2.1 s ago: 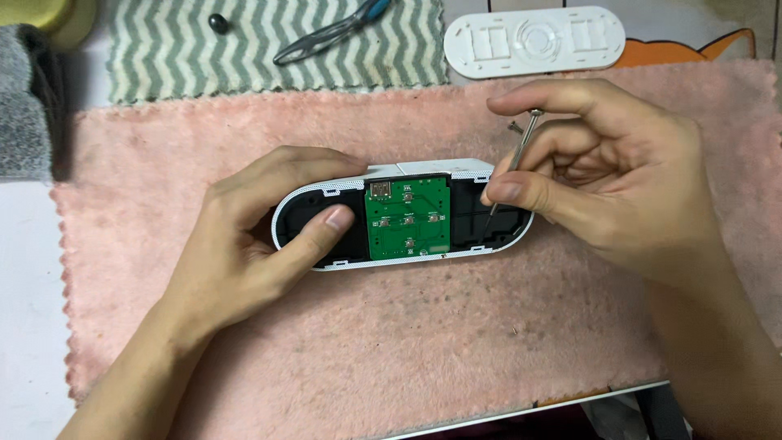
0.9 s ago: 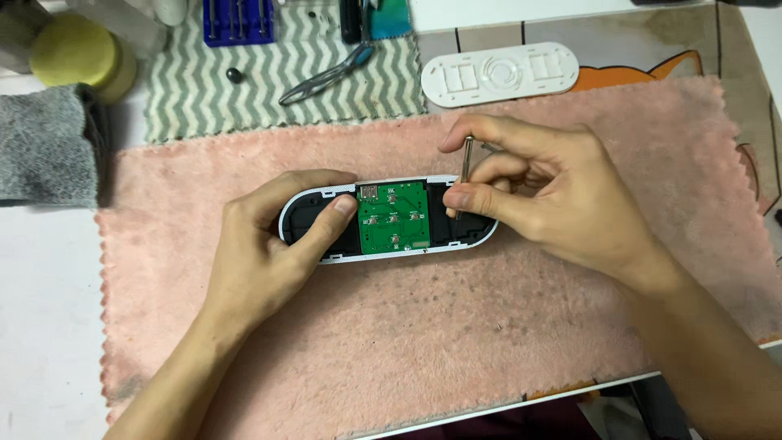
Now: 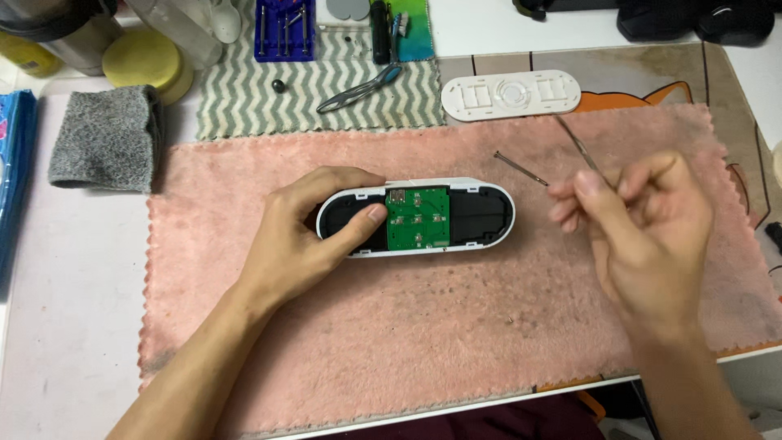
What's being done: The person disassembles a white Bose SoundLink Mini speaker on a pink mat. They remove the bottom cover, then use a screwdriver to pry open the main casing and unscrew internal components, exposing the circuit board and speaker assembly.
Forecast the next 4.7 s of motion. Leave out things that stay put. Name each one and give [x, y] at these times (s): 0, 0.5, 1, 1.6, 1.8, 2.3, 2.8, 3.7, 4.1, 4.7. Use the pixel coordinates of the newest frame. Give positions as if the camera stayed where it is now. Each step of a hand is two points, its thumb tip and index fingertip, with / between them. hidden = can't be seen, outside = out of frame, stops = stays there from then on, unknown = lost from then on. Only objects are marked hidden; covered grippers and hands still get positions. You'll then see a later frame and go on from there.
black speaker body with green circuit board: [415, 219] [420, 239] [421, 212] [422, 205] [422, 209] [422, 215] [427, 230] [407, 181] [401, 209] [401, 209]
white wraparound speaker casing: [422, 183] [420, 207] [432, 243] [428, 236] [427, 238] [450, 178] [442, 193] [426, 207] [404, 238] [404, 238]
silver precision screwdriver: [584, 153] [551, 239] [493, 227] [488, 223] [487, 224] [504, 233] [527, 254] [503, 185] [480, 248] [484, 156]
left hand: [381, 210]/[384, 191] [386, 246]/[396, 200] [427, 224]/[432, 181] [428, 213]/[434, 185] [425, 219]/[431, 172] [428, 239]/[437, 168] [432, 255]/[420, 169] [382, 183]/[411, 172] [406, 246]/[401, 180] [396, 243]/[400, 181]
right hand: [584, 183]/[616, 192] [545, 260]/[526, 225] [495, 238]/[496, 222] [481, 211]/[484, 214] [479, 213]/[486, 213] [493, 223]/[496, 232] [507, 247]/[505, 234] [449, 218]/[456, 182] [462, 249]/[452, 244] [453, 170]/[460, 156]

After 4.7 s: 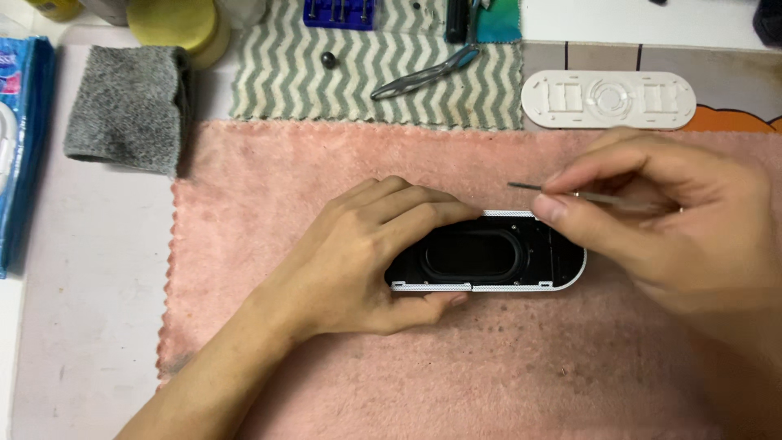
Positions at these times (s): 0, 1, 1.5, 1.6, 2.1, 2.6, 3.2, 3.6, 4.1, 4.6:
black speaker body with green circuit board: [474, 252] [469, 254] [465, 254] [465, 254] [466, 253] [469, 253] [483, 255] [475, 257] [449, 255] [453, 256]
white wraparound speaker casing: [474, 288] [470, 288] [467, 289] [467, 289] [467, 288] [451, 287] [451, 292] [442, 292] [436, 290] [436, 289]
silver precision screwdriver: [586, 196] [575, 230] [521, 231] [520, 232] [510, 227] [513, 225] [601, 141] [539, 219] [483, 226] [480, 227]
left hand: [463, 294]/[477, 215] [455, 296]/[473, 213] [456, 297]/[473, 212] [454, 297]/[474, 212] [457, 295]/[475, 211] [460, 296]/[477, 210] [455, 316]/[448, 242] [442, 325]/[455, 238] [438, 321]/[472, 247] [435, 255]/[471, 243]
right hand: [540, 204]/[555, 189] [560, 242]/[533, 246] [501, 246]/[517, 220] [501, 244]/[515, 218] [496, 233]/[495, 201] [498, 233]/[483, 191] [597, 162]/[580, 147] [538, 193]/[516, 215] [473, 205]/[465, 210] [464, 201]/[468, 212]

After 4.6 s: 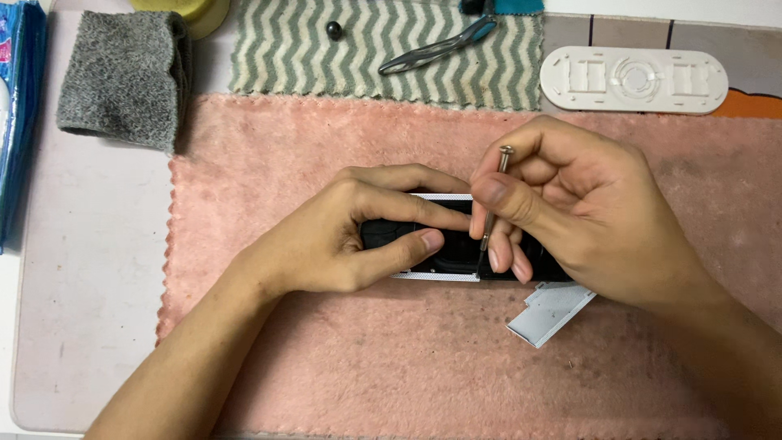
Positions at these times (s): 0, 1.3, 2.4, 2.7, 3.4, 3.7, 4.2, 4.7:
black speaker body with green circuit board: [462, 242] [466, 241] [455, 246] [463, 264] [463, 264] [454, 263] [470, 259] [482, 245]
white wraparound speaker casing: [442, 276] [426, 301] [423, 318] [414, 326] [423, 329] [422, 326] [423, 328] [400, 289]
silver precision screwdriver: [491, 211] [504, 208] [484, 292] [491, 321] [494, 329] [515, 333] [547, 315] [554, 315]
left hand: [443, 241]/[481, 228] [443, 257]/[477, 217] [403, 293]/[464, 185] [392, 303]/[459, 198] [400, 315]/[461, 211] [406, 317]/[461, 211] [415, 325]/[474, 207] [432, 349]/[480, 200]
right hand: [476, 183]/[479, 195] [490, 167]/[488, 186] [484, 295]/[481, 282] [482, 318]/[480, 310] [473, 303]/[482, 293] [462, 305]/[486, 293] [471, 305]/[510, 265] [488, 293]/[523, 262]

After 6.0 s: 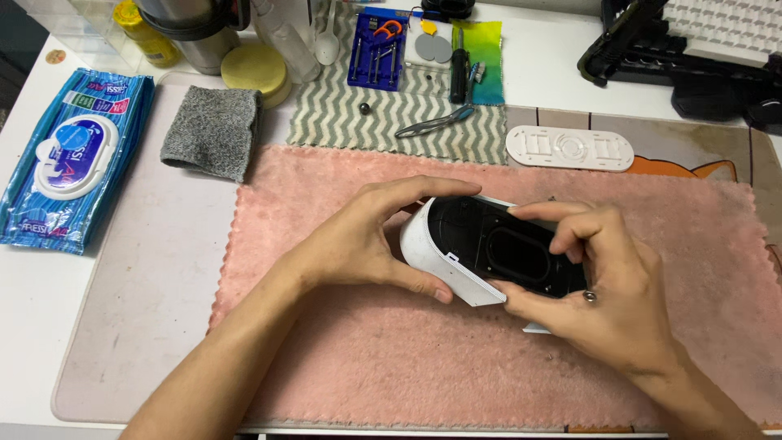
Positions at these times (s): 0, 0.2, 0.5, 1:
silver precision screwdriver: [588, 284] [602, 283] [596, 282] [604, 272]
left hand: [445, 301]/[472, 195] [443, 303]/[474, 193] [437, 304]/[472, 201] [449, 322]/[469, 193]

